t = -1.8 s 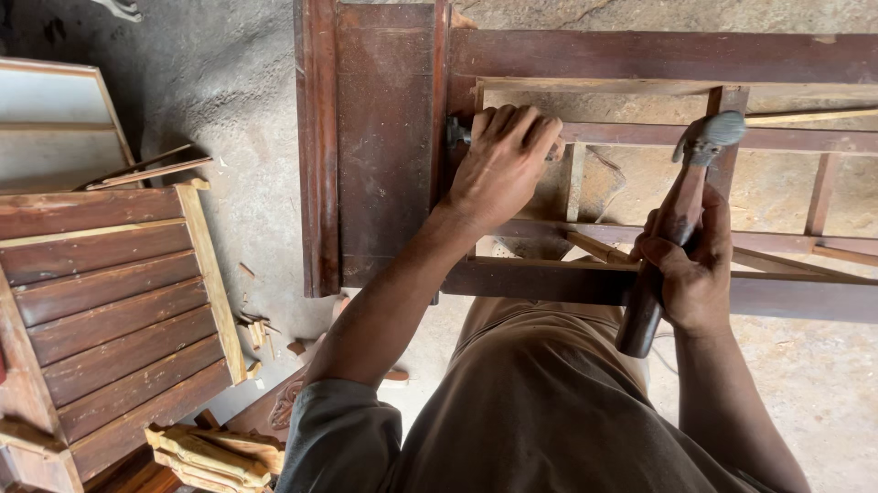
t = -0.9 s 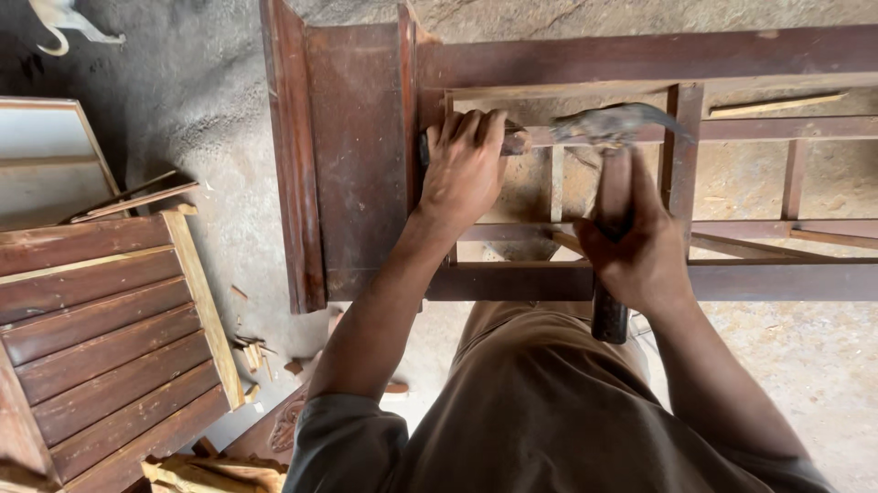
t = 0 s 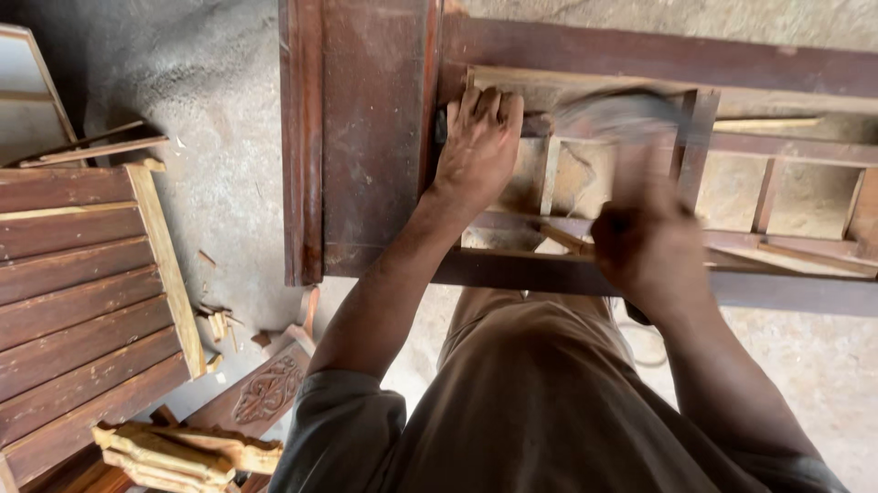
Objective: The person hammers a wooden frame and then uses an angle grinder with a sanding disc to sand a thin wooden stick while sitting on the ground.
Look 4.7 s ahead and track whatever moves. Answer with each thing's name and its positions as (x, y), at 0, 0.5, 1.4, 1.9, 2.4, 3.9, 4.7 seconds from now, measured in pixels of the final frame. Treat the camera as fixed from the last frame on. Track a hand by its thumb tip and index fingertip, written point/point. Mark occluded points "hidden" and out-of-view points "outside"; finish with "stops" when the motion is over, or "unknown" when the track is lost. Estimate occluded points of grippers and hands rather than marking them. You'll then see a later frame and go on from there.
claw hammer with wooden handle: (638, 178) (661, 169) (654, 174) (637, 184) (605, 181) (622, 130) (673, 98)
short dark chisel: (491, 126) (494, 117) (498, 130) (493, 139) (490, 134) (498, 84) (499, 74)
left hand: (502, 127)/(507, 106) (501, 124)/(507, 94) (492, 135)/(506, 117) (500, 136)/(501, 115) (505, 127)/(503, 107) (508, 73)/(509, 55) (518, 54)/(526, 33)
right hand: (603, 214)/(657, 128) (634, 208)/(718, 130) (624, 214)/(693, 136) (616, 228)/(667, 140) (591, 219)/(635, 128) (644, 162)/(708, 71) (646, 156)/(714, 46)

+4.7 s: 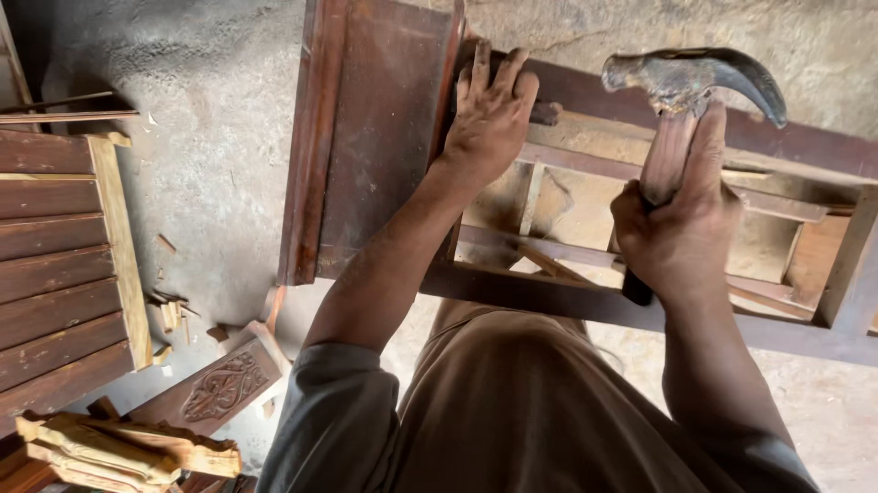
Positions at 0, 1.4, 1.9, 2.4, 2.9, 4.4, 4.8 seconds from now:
claw hammer with wooden handle: (667, 157) (656, 203) (661, 221) (478, 98) (465, 107) (426, 123) (392, 40)
short dark chisel: (508, 110) (505, 160) (535, 206) (428, 263) (427, 270) (417, 270) (382, 287)
left hand: (528, 95)/(536, 77) (512, 149)/(510, 145) (536, 194)/(536, 184) (427, 271)/(401, 248) (427, 291)/(407, 265) (420, 296)/(405, 266) (391, 309)/(379, 285)
right hand: (637, 204)/(706, 119) (641, 230)/(695, 165) (622, 238)/(645, 174) (476, 139)/(487, 103) (473, 147)/(473, 82) (460, 112)/(444, 99) (461, 56)/(376, 4)

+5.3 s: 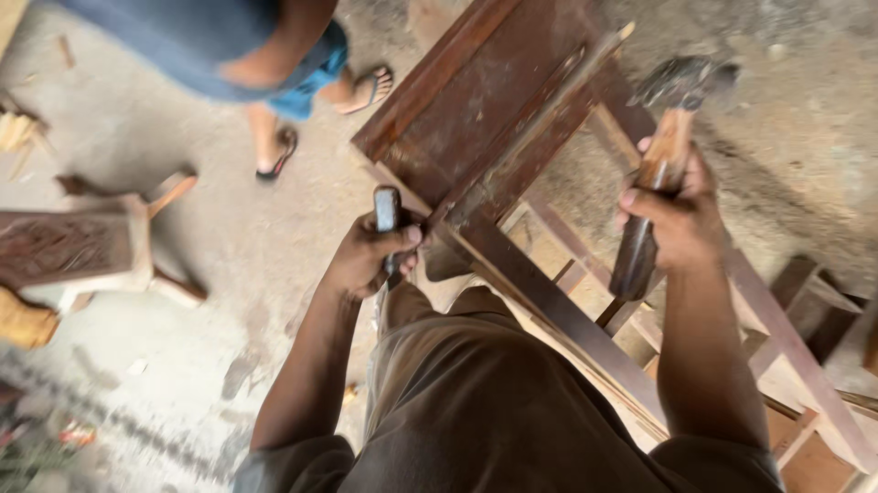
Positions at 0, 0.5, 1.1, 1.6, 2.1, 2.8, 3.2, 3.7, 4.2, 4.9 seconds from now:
claw hammer with wooden handle: (661, 164) (576, 252) (515, 241) (486, 343) (503, 204) (497, 229) stops
short dark chisel: (388, 230) (392, 267) (292, 287) (316, 286) (369, 288) (458, 161) (481, 126) (465, 141) (465, 141) hidden
thin dark wooden stick: (528, 133) (491, 168) (400, 175) (440, 186) (452, 149) (723, 219) (667, 287) (375, 393) outside outside
left hand: (417, 232)/(420, 227) (413, 271)/(420, 244) (315, 302)/(331, 275) (342, 308)/(357, 275) (401, 308)/(402, 277) (502, 200)/(475, 138) (502, 208)/(505, 163) (416, 454)/(418, 434) outside outside
right hand: (626, 188)/(644, 143) (551, 289)/(559, 231) (494, 268)/(524, 219) (457, 354)/(479, 316) (481, 218)/(527, 179) (681, 304)/(688, 278) (671, 361)/(670, 342) (446, 460)/(438, 438) outside outside

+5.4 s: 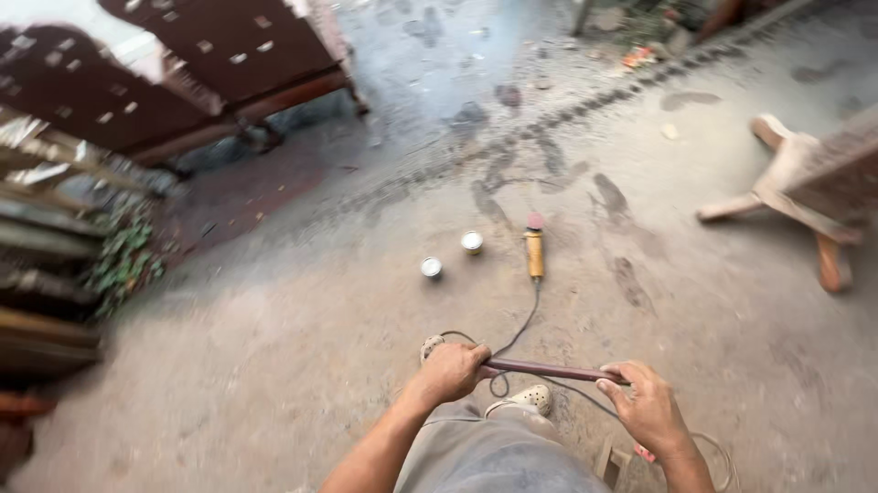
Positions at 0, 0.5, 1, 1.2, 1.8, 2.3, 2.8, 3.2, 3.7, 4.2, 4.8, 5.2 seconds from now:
thin dark wooden stick: (549, 370) (350, 367) (290, 362) (331, 357) (387, 271) (421, 221) (442, 250) (456, 242) (462, 246) (457, 251) stops
yellow angle grinder: (535, 248) (535, 248) (535, 248) (535, 248) (535, 248) (551, 213) (548, 244) (514, 254) (485, 254) (477, 262) (476, 265) (468, 270)
left hand: (495, 370)/(484, 359) (341, 398)/(334, 403) (293, 382)/(289, 383) (313, 362)/(313, 360) (372, 288)/(369, 283) (406, 251)/(405, 242) (423, 276)/(422, 271) (434, 260)/(435, 255) (434, 261)/(436, 257) (439, 309)/(452, 296) (448, 301)/(461, 290) (428, 266)/(422, 256)
right hand: (604, 379)/(608, 365) (498, 354)/(501, 332) (437, 417)/(434, 409) (451, 411)/(445, 404) (514, 310)/(509, 309) (529, 248)/(535, 241) (534, 257)/(553, 252) (502, 263)/(499, 262) (460, 270)/(469, 254) (459, 272)/(463, 265) (459, 270)/(463, 264) (453, 276)/(459, 269)

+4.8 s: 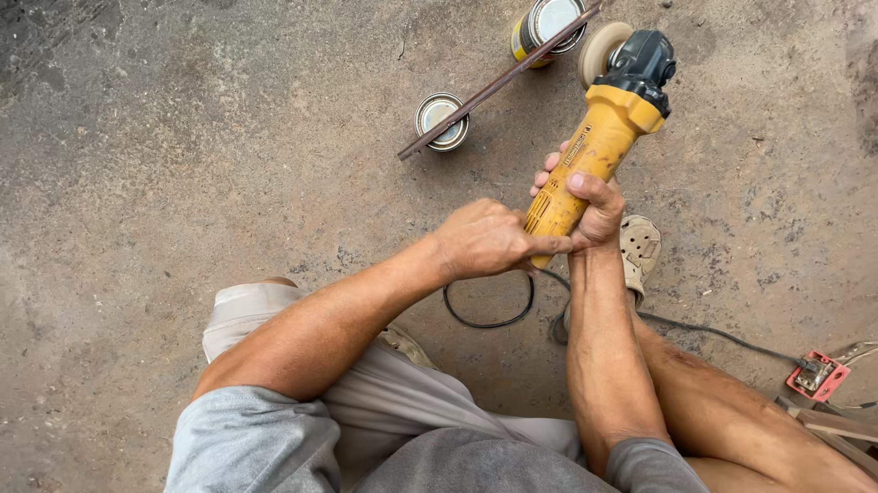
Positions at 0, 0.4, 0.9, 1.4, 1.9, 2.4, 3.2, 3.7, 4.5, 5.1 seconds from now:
thin dark wooden stick: (501, 82) (496, 84) (505, 77) (506, 74) (497, 82) (489, 83) (487, 83) (487, 91) (465, 75) (495, 70)
yellow angle grinder: (601, 140) (564, 150) (512, 171) (492, 173) (554, 137) (552, 138) (585, 112) (531, 148) (522, 148) (518, 154)
left hand: (535, 274)/(582, 243) (433, 148)/(409, 118) (418, 155)/(409, 145) (415, 134)/(416, 130) (415, 138)/(415, 134) (414, 142)/(414, 136) (411, 140)/(411, 135) (416, 139)/(415, 131) (410, 132)/(399, 143) (410, 135)/(408, 134)
right hand: (574, 179)/(567, 144) (538, 192)/(543, 158) (506, 217)/(501, 180) (489, 220)/(483, 187) (537, 175)/(540, 145) (533, 185)/(531, 159) (560, 142)/(564, 116) (515, 185)/(518, 160) (510, 198)/(506, 167) (509, 197)/(507, 162)

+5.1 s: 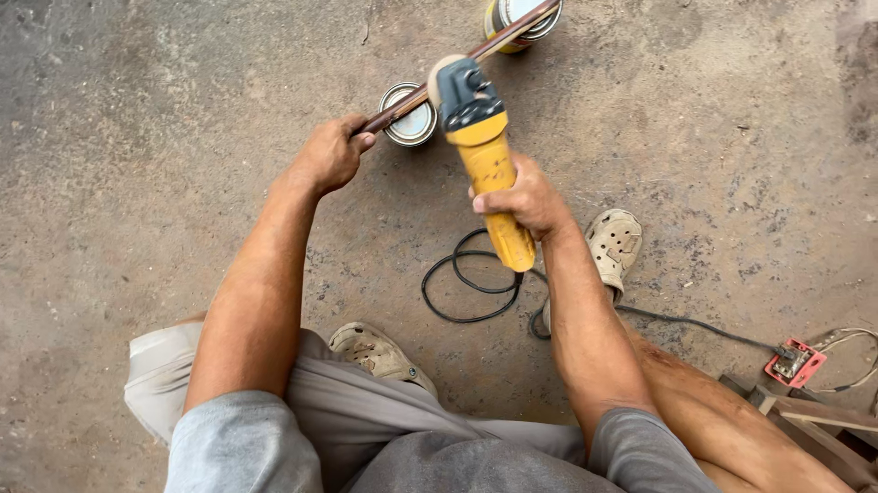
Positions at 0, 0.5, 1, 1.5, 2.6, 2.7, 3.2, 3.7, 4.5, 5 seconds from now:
thin dark wooden stick: (464, 63) (449, 76) (457, 67) (450, 74) (458, 71) (448, 77) (448, 71) (454, 76) (458, 66) (450, 55)
yellow angle grinder: (484, 159) (508, 148) (571, 91) (559, 113) (542, 124) (498, 152) (574, 94) (582, 103) (521, 142) (527, 152)
left hand: (372, 138)/(371, 135) (372, 141)/(367, 138) (375, 144)/(374, 149) (374, 136)/(367, 135) (377, 132)/(370, 129) (374, 132)/(368, 129) (373, 131)/(368, 122) (378, 134)/(374, 128) (383, 121)/(372, 119) (384, 124)/(368, 125)
right hand: (477, 205)/(475, 166) (503, 189)/(499, 156) (556, 128)/(553, 98) (536, 151)/(533, 122) (521, 168)/(522, 130) (491, 200)/(483, 160) (551, 133)/(546, 117) (563, 137)/(558, 114) (509, 189)/(502, 147) (514, 199)/(504, 156)

